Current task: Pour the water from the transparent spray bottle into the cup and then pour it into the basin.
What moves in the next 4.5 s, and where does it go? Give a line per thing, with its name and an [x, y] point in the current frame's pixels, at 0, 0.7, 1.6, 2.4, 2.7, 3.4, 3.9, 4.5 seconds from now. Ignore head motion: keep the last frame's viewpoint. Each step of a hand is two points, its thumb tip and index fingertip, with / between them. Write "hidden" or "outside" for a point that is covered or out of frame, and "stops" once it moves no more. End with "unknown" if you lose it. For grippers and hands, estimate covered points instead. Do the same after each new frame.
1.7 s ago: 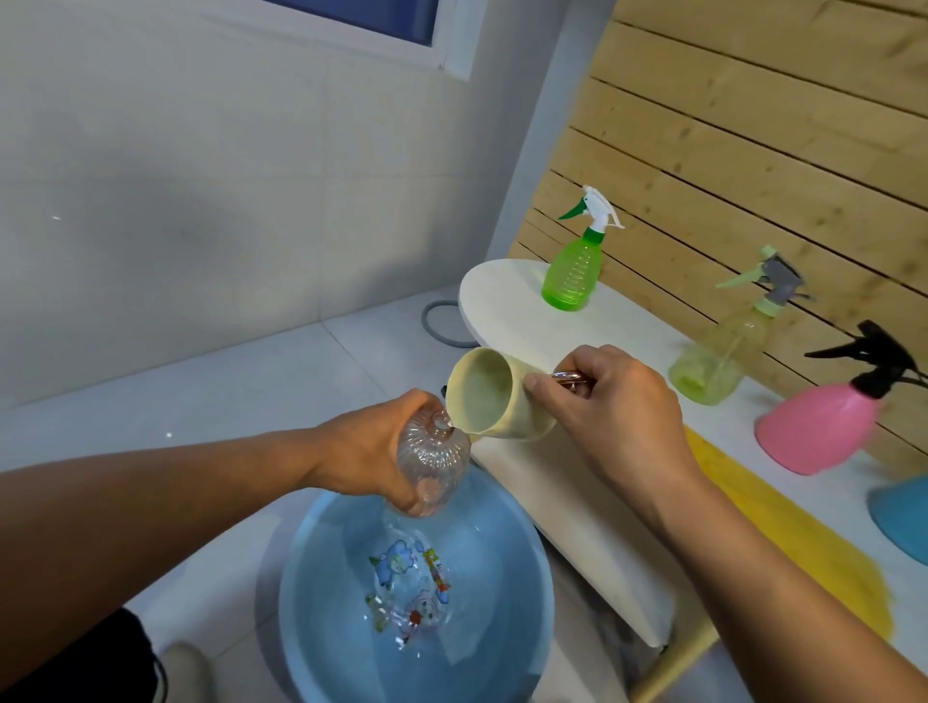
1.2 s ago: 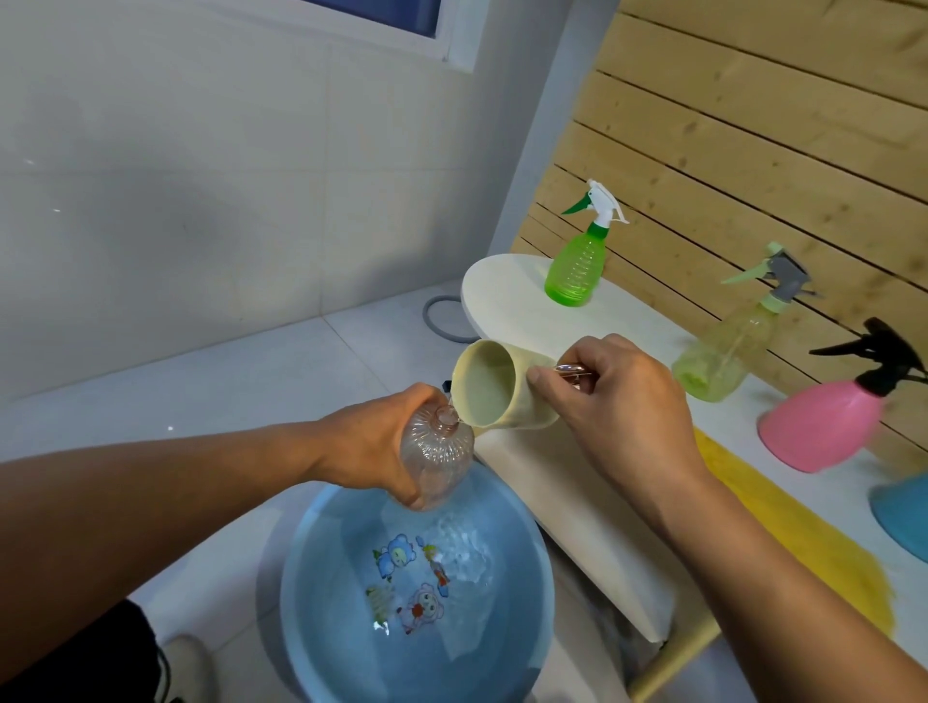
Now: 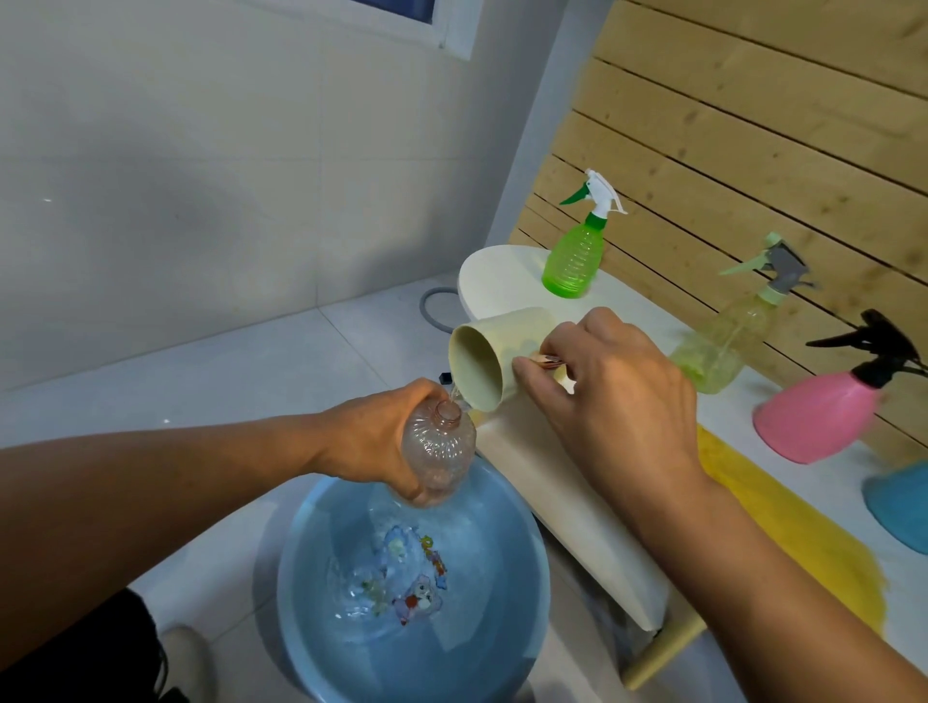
cream cup with ring handle: [502, 355] [497, 339] [446, 539] [439, 509] [466, 450] [482, 374] [483, 371] [487, 365]
transparent ribbed bottle: [438, 445] [441, 444] [402, 432] [388, 432] [388, 432] [422, 438] stops
left hand: [431, 500]/[451, 403] [430, 490]/[451, 398] [398, 479]/[416, 385] [384, 483]/[407, 392] [384, 487]/[403, 394] [422, 494]/[434, 398] stops
right hand: [525, 357]/[556, 369] [521, 357]/[551, 376] [479, 543]/[475, 536] [470, 502]/[472, 520] [499, 434]/[516, 466] [531, 349]/[552, 381] [529, 349]/[553, 376] [525, 345]/[550, 368]

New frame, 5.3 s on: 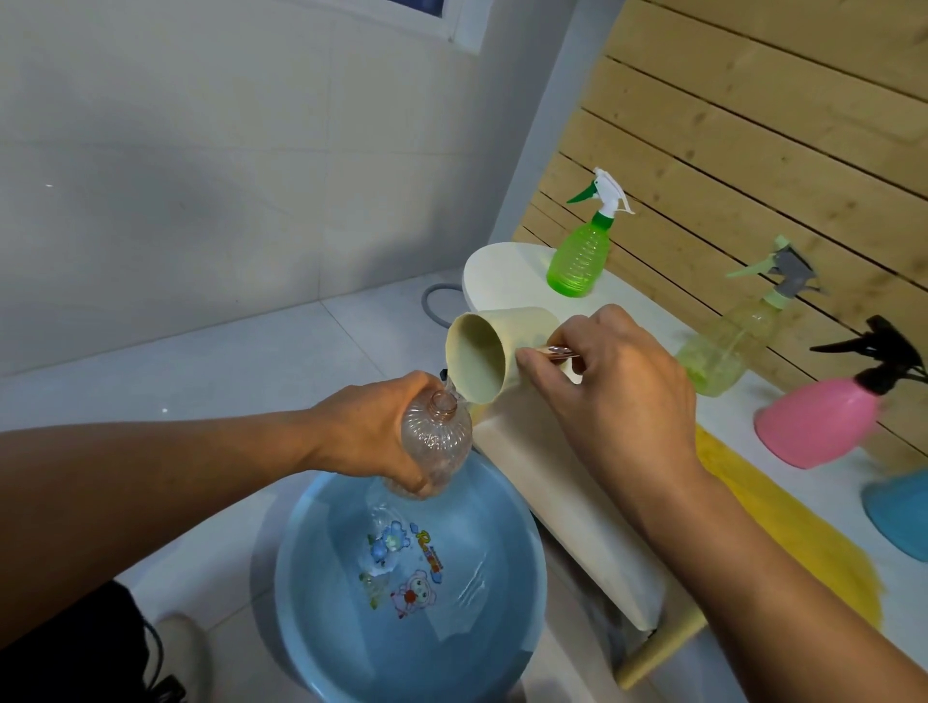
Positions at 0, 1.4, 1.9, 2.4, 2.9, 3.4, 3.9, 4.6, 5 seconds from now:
cream cup with ring handle: [500, 351] [475, 448] [454, 537] [441, 528] [469, 427] [463, 378] [471, 378] [486, 363] [492, 356]
transparent ribbed bottle: [436, 435] [409, 441] [401, 429] [391, 428] [384, 450] [410, 449] [416, 447] [421, 446] [430, 447]
left hand: [434, 493]/[447, 394] [404, 493]/[422, 406] [399, 477]/[414, 390] [385, 475]/[407, 389] [378, 502]/[403, 416] [405, 498]/[426, 410] [410, 495]/[431, 406] [415, 495]/[436, 403] [423, 497]/[443, 408]
right hand: [528, 342]/[555, 357] [497, 424]/[517, 450] [484, 549]/[478, 541] [468, 521]/[469, 545] [507, 410]/[527, 442] [513, 362]/[534, 395] [516, 366]/[534, 390] [529, 350]/[545, 365] [524, 355]/[546, 368]

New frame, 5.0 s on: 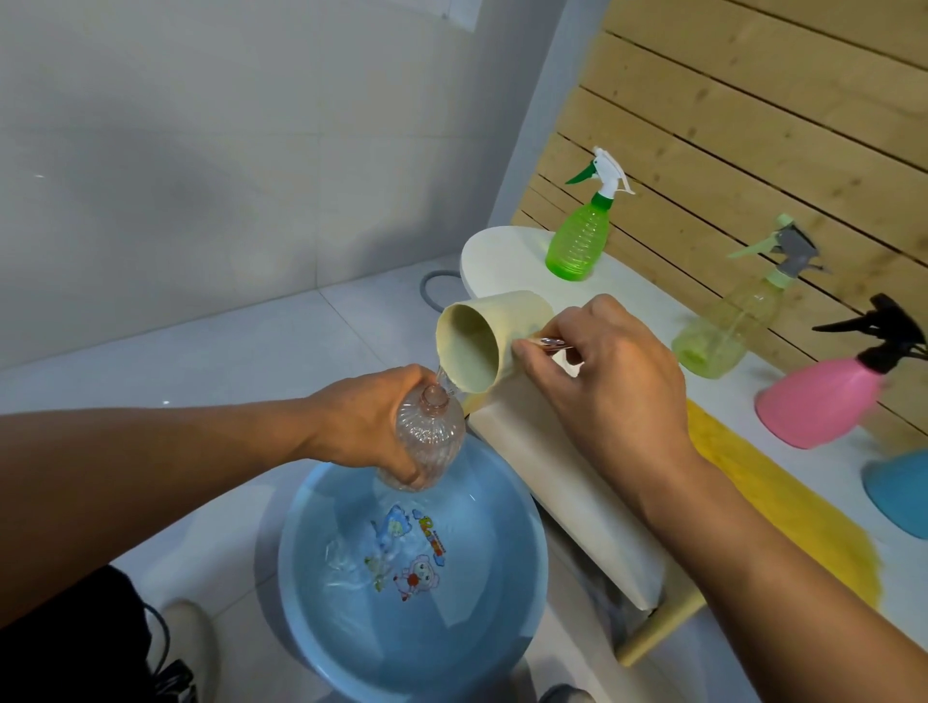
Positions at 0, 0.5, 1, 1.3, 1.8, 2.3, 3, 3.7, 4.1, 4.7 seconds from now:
cream cup with ring handle: [490, 338] [499, 321] [501, 310] [550, 275] [520, 237] [508, 263] stops
transparent ribbed bottle: [429, 432] [437, 431] [443, 424] [437, 403] [429, 378] [421, 372] [431, 370] [496, 378] [484, 384] [475, 382]
orange spray head with tube: [657, 387] [657, 387] [657, 387] [657, 387] [657, 387] [657, 387] [657, 387] [654, 377] [645, 370] [677, 145]
left hand: [423, 482]/[442, 393] [434, 480]/[451, 390] [440, 469]/[456, 379] [441, 447]/[447, 362] [437, 422]/[438, 336] [433, 419]/[432, 332] [444, 413]/[443, 328] [509, 422]/[502, 334] [499, 427]/[492, 338] [491, 423]/[481, 338]
right hand: [523, 337]/[545, 350] [528, 340]/[558, 356] [535, 333]/[553, 347] [619, 279]/[596, 309] [569, 248]/[560, 266] [548, 277]/[544, 284] [610, 278]/[627, 294] [643, 358]/[654, 403] [631, 372]/[632, 386] [632, 206]/[646, 188]

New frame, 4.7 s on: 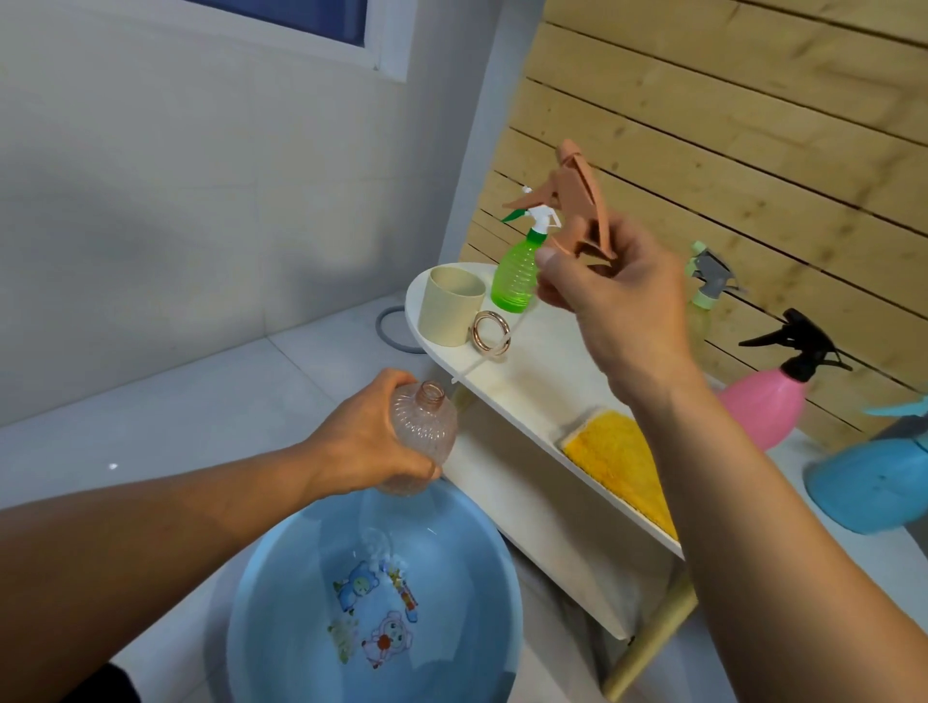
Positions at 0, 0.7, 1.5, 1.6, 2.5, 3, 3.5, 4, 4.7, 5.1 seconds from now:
transparent ribbed bottle: [422, 431] [426, 418] [542, 370] [551, 375] [559, 384] stops
orange spray head with tube: [576, 200] [456, 240] [591, 268] [596, 277] [607, 294] [617, 301] stops
left hand: [441, 472]/[425, 384] [450, 456]/[427, 371] [563, 403]/[548, 322] [571, 405]/[557, 327] [582, 341]/[521, 329] [595, 294]/[603, 295] [595, 297]/[603, 293] stops
right hand: [547, 254]/[559, 236] [451, 304]/[459, 272] [571, 323]/[571, 304] [575, 328]/[576, 309] [577, 341]/[581, 324] [572, 341]/[589, 303] [574, 333]/[575, 327] [571, 330]/[580, 330] [579, 329]/[574, 322] [569, 331]/[578, 326]

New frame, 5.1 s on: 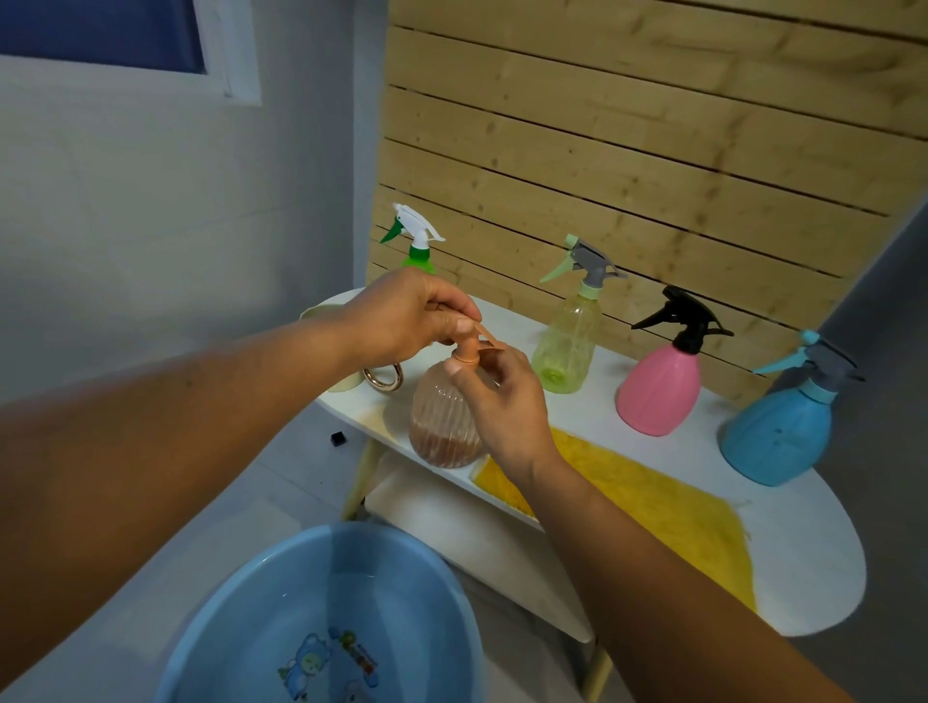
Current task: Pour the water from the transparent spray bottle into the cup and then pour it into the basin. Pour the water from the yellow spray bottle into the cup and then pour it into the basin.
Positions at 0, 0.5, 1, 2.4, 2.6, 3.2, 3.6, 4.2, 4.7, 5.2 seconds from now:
transparent ribbed bottle: [448, 415] [448, 415] [448, 415] [487, 316] [483, 318] [486, 318] [486, 315] [484, 325] stops
orange spray head with tube: [470, 336] [469, 335] [461, 320] [493, 251] [489, 255] stops
translucent yellow bottle: [567, 345] [567, 345] [567, 345] [567, 345] [567, 345] [567, 345] [567, 345] [565, 308] [424, 273] [276, 425]
grey and pale green spray head with tube: [587, 262] [587, 262] [587, 262] [587, 262] [587, 262] [587, 262] [587, 262] [584, 212] [440, 105] [269, 236]
left hand: [466, 322]/[475, 317] [468, 322]/[477, 317] [467, 329]/[466, 269] [475, 349]/[466, 310] [479, 350]/[477, 320] [486, 348]/[492, 319] [488, 347]/[493, 318] [487, 340]/[481, 299] [424, 371]/[429, 281] [316, 496]/[323, 390]
right hand: [450, 358]/[461, 349] [449, 358]/[460, 339] [456, 338]/[471, 317] [494, 247]/[507, 234] [495, 252]/[505, 239] [495, 258]/[507, 247] [513, 207]/[552, 200] [581, 238]/[590, 232] [434, 151]/[444, 153] [271, 283]/[295, 286]

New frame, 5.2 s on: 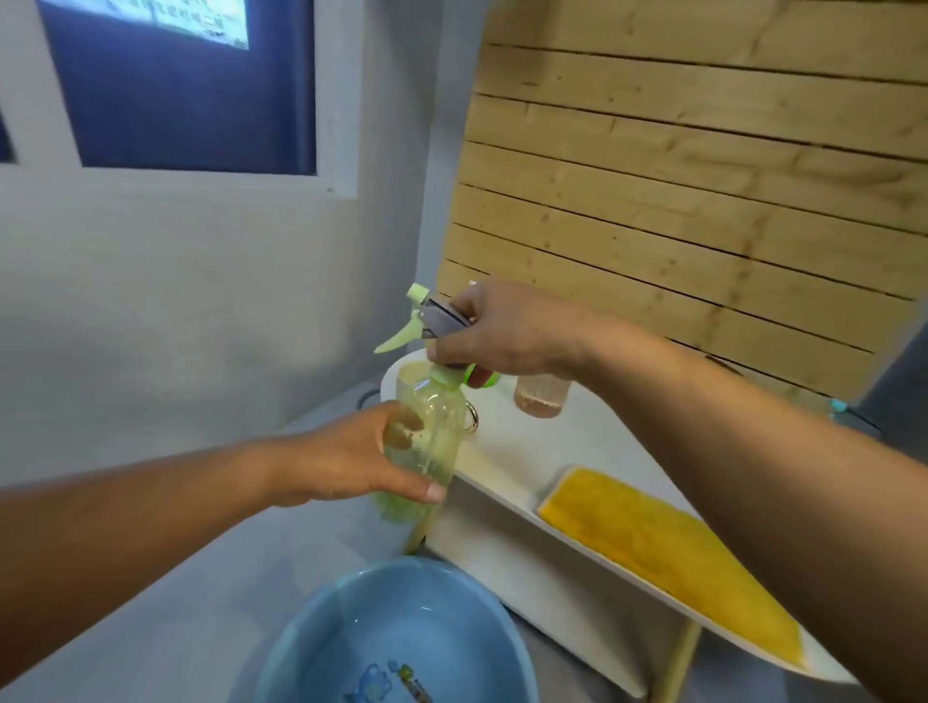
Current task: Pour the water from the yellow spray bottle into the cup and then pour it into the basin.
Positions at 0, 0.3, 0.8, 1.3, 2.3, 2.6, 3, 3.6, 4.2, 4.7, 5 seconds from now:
cream cup with ring handle: [416, 388] [416, 388] [416, 388] [416, 388] [416, 388] [416, 388] [416, 388] [416, 388] [406, 398] [366, 469] [379, 542]
translucent yellow bottle: [422, 448] [407, 523] [388, 531] [394, 525] [372, 528] [371, 521] [384, 520] [391, 512] [358, 532] [324, 569] [306, 598]
grey and pale green spray head with tube: [436, 322] [435, 396] [440, 430] [457, 422] [565, 324] [606, 420] [601, 463] [583, 505] stops
left hand: [448, 501]/[434, 428] [416, 568]/[428, 503] [393, 575]/[419, 507] [403, 565]/[429, 499] [387, 576]/[391, 502] [389, 566]/[390, 503] [398, 567]/[408, 504] [409, 555]/[418, 491] [367, 572]/[362, 503] [323, 619]/[334, 552] [296, 649]/[315, 583]
right hand: [430, 350]/[441, 352] [413, 457]/[456, 449] [408, 470]/[431, 456] [428, 458]/[433, 404] [524, 331]/[536, 337] [571, 414]/[575, 429] [576, 462]/[599, 459] [536, 428]/[551, 428] [446, 400]/[450, 415] [417, 451]/[427, 485] [422, 534]/[431, 567]

